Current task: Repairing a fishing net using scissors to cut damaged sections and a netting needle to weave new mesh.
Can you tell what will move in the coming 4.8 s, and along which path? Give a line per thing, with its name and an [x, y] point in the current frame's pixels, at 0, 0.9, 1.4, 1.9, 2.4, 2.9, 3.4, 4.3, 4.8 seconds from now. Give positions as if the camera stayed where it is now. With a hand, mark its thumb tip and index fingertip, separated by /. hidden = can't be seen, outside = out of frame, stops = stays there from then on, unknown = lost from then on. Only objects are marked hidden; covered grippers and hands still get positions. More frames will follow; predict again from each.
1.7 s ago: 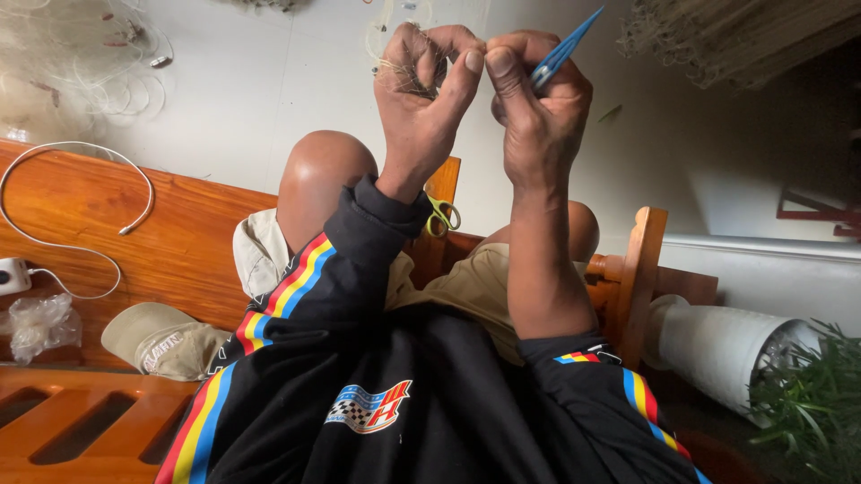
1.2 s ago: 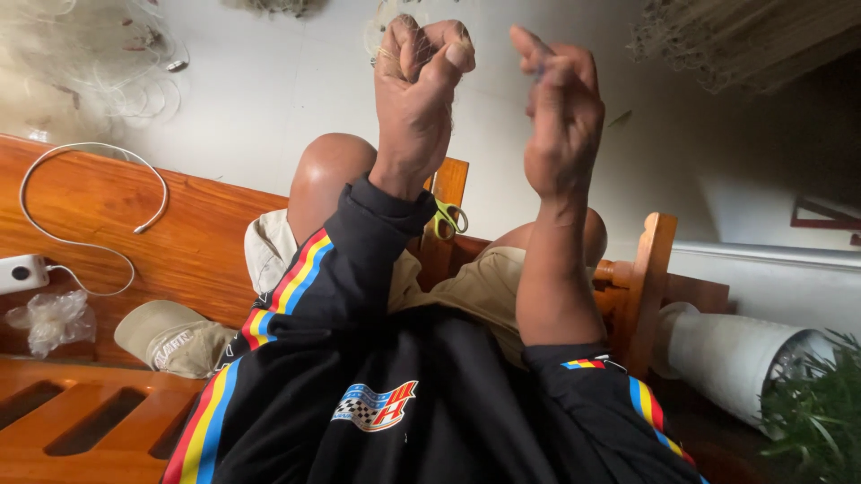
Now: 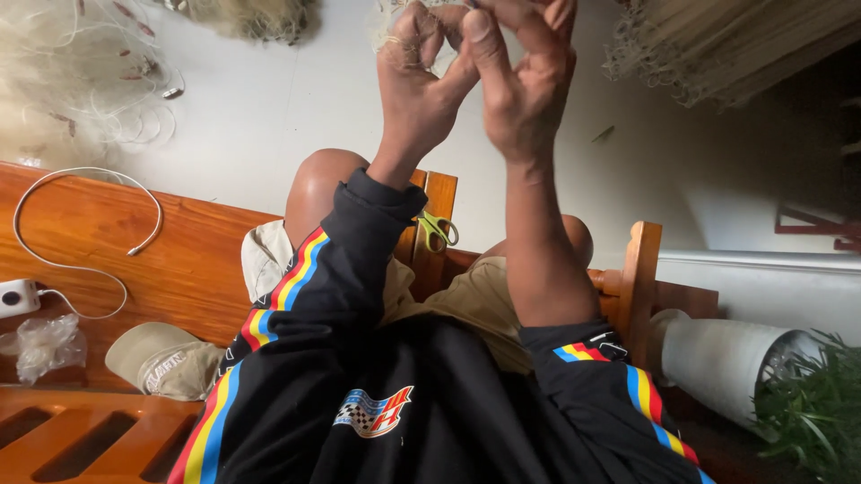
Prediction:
blue netting needle: hidden [461, 111] [450, 93] [519, 52] [552, 142] [473, 178] [496, 162] [529, 73] [453, 57]
bunched translucent fishing net: [420, 54] [391, 53] [389, 54] [396, 62] [390, 54] [401, 69] [392, 82] [379, 82] [383, 86]
left hand: [476, 33]/[427, 62] [437, 48]/[388, 64] [438, 51]/[389, 70] [446, 62]/[394, 76] [434, 57]/[386, 72] [447, 72]/[398, 82] [432, 75]/[396, 91] [381, 51]/[368, 84] [378, 37]/[373, 72]
right hand: [476, 21]/outside [472, 120]/[454, 105] [459, 103]/[452, 98] [513, 80]/[504, 55] [532, 165]/[529, 146] [454, 179]/[446, 203] [478, 163]/[476, 189] [538, 100]/[495, 84] [439, 46]/[442, 42]

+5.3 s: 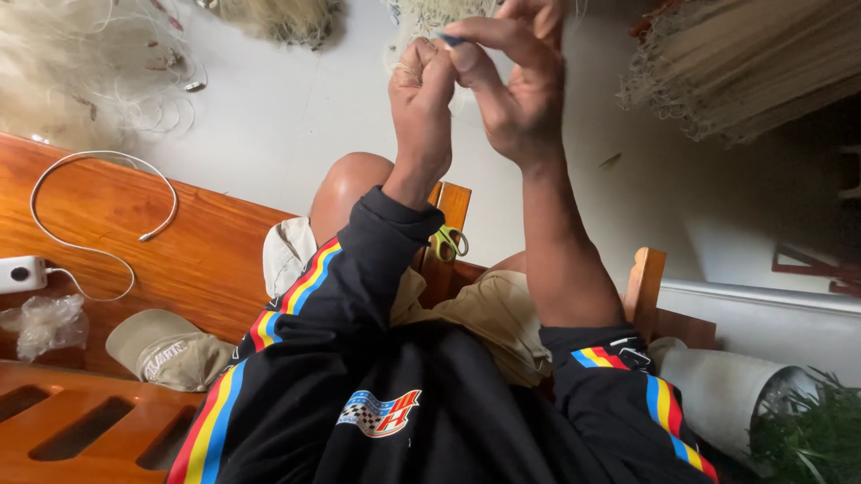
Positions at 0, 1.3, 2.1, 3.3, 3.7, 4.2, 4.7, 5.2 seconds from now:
blue netting needle: [455, 43] [655, 137] [500, 278] [492, 68] [477, 66] [704, 29] [563, 103] [579, 214]
bunched translucent fishing net: [420, 70] [421, 83] [424, 74] [430, 90] [437, 90] [427, 73] stops
left hand: [455, 56]/[433, 84] [439, 63]/[421, 90] [472, 62]/[418, 93] [432, 47]/[443, 74] [441, 46]/[447, 79] [445, 44]/[451, 78] [442, 45]/[437, 79] [445, 46]/[426, 84]
right hand: [465, 43]/[455, 30] [617, 112]/[612, 126] [461, 259]/[453, 254] [499, 66]/[500, 45] [489, 65]/[488, 49] [692, 55]/[744, 24] [543, 111]/[551, 118] [548, 205]/[538, 198]

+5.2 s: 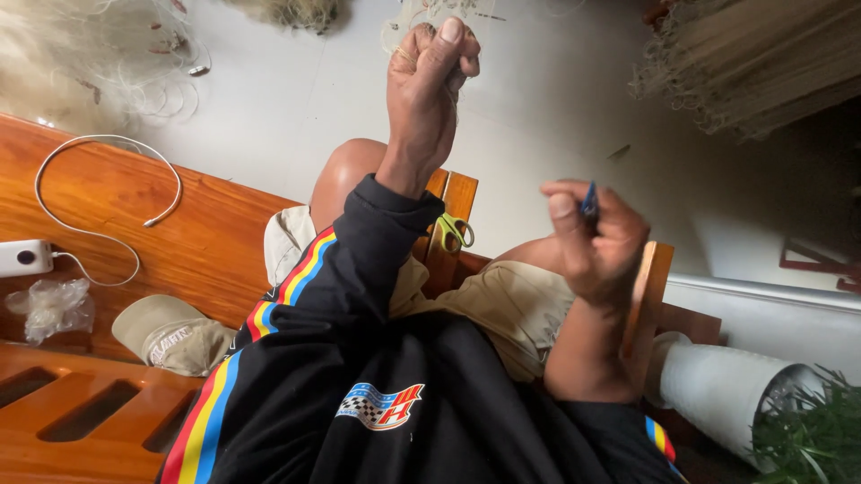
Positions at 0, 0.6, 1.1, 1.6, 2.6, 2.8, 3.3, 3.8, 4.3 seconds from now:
blue netting needle: [589, 207] [543, 236] [549, 81] [526, 46] [497, 80] [506, 84] [539, 201] [540, 94] [506, 48]
bunched translucent fishing net: [430, 59] [423, 58] [439, 84] [429, 82] [443, 79] [445, 85] [453, 91] [447, 85] [433, 86]
left hand: [454, 29]/[433, 69] [453, 40]/[425, 67] [456, 58]/[444, 83] [462, 56]/[438, 85] [484, 65]/[459, 85] [486, 70]/[456, 87] [481, 99]/[460, 86] [456, 51]/[446, 81] [453, 54]/[451, 87]
right hand: [558, 197]/[547, 190] [516, 217]/[507, 215] [573, 67]/[560, 38] [536, 27]/[541, 36] [488, 91]/[491, 51] [495, 116]/[488, 103] [519, 212]/[514, 196] [554, 81]/[553, 68] [505, 28]/[530, 37]

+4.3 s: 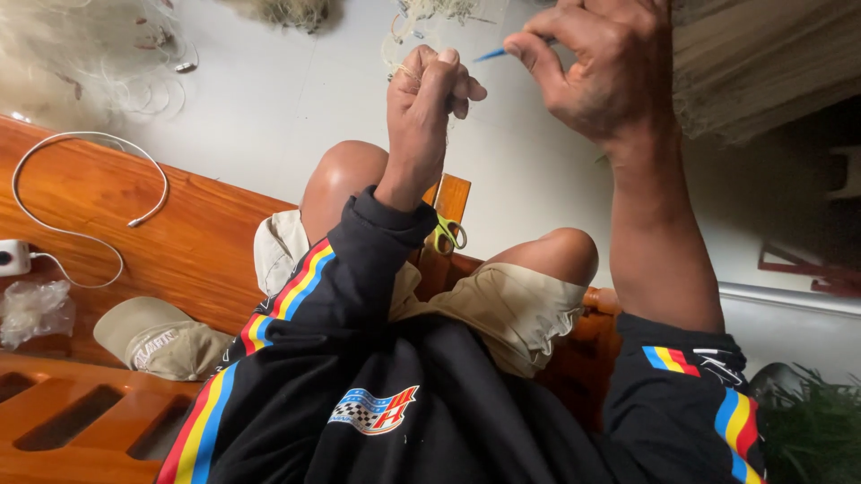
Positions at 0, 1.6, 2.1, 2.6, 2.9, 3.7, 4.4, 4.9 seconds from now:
blue netting needle: [503, 52] hidden hidden [572, 117] [532, 90] [518, 72] [587, 89] [641, 103]
bunched translucent fishing net: [430, 89] [447, 103] [449, 106] [453, 106] [454, 100] [471, 96] stops
left hand: [451, 57]/[449, 90] [492, 91]/[450, 103] [493, 93]/[451, 103] [504, 96]/[450, 101] [461, 54]/[452, 90] [478, 47]/[476, 85] [485, 67]/[464, 75] [504, 89]/[508, 72]

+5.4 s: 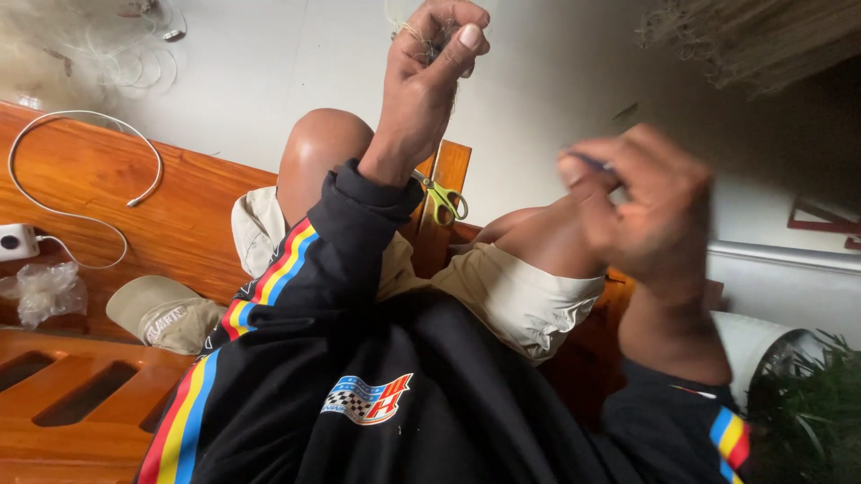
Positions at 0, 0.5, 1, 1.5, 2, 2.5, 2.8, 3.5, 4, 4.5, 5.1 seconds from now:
blue netting needle: [592, 163] [482, 217] [547, 180] [511, 167] [499, 180] outside outside [456, 24] [507, 108] [481, 180] [553, 178]
bunched translucent fishing net: [430, 46] [444, 48] outside [386, 4] [402, 5] [413, 27] [411, 40] [400, 12] [392, 9] [374, 3] [394, 25]
left hand: [473, 32]/[479, 25] [499, 28]/[483, 51] outside outside [456, 16]/outside outside/[408, 12] outside/[418, 25] outside outside outside/[401, 14] outside/[430, 17]
right hand: [569, 159]/[569, 159] [463, 212]/[458, 206] [519, 158]/[509, 158] [500, 168]/[479, 158] [476, 208]/[461, 168] outside outside [430, 44]/[431, 37] [488, 121]/[485, 101] [460, 173]/[449, 168] [507, 170]/[499, 159]

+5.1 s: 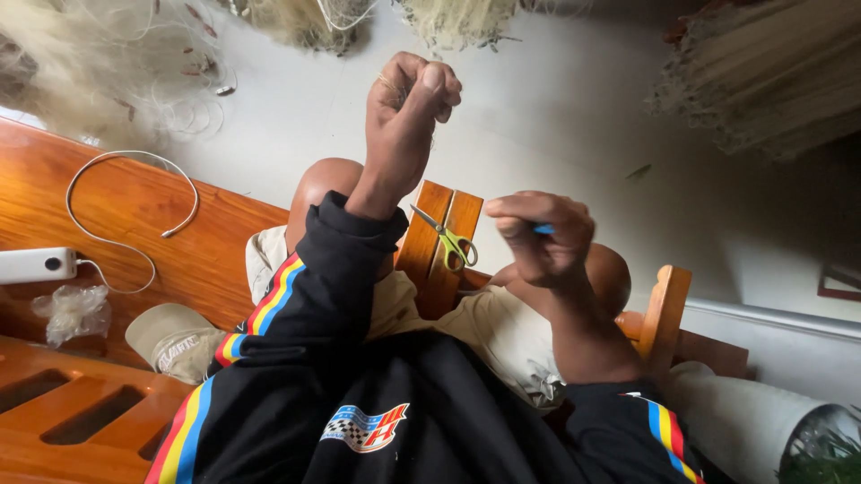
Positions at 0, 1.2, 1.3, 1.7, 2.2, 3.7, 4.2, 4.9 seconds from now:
blue netting needle: [542, 229] [468, 97] [462, 91] [430, 84] [416, 84] [440, 90] [443, 95] [452, 102]
green-handled scissors: [447, 238] [447, 238] [447, 238] [447, 238] [441, 236] [525, 103] [527, 109] [526, 127]
bunched translucent fishing net: [404, 94] [431, 91] [428, 86] [400, 72] [376, 66] [406, 73] [407, 78] [423, 88]
left hand: [435, 75]/[435, 89] [467, 77]/[477, 79] [455, 65]/[481, 70] [407, 40]/[427, 63] [391, 43]/[421, 58] [426, 52]/[452, 66] [432, 56]/[452, 77] [448, 71]/[467, 85]
right hand: [499, 220]/[493, 209] [491, 125]/[506, 104] [486, 123]/[498, 99] [476, 190]/[473, 181] [464, 256]/[455, 243] [550, 122]/[557, 85] [542, 125]/[555, 90] [530, 139]/[547, 109]

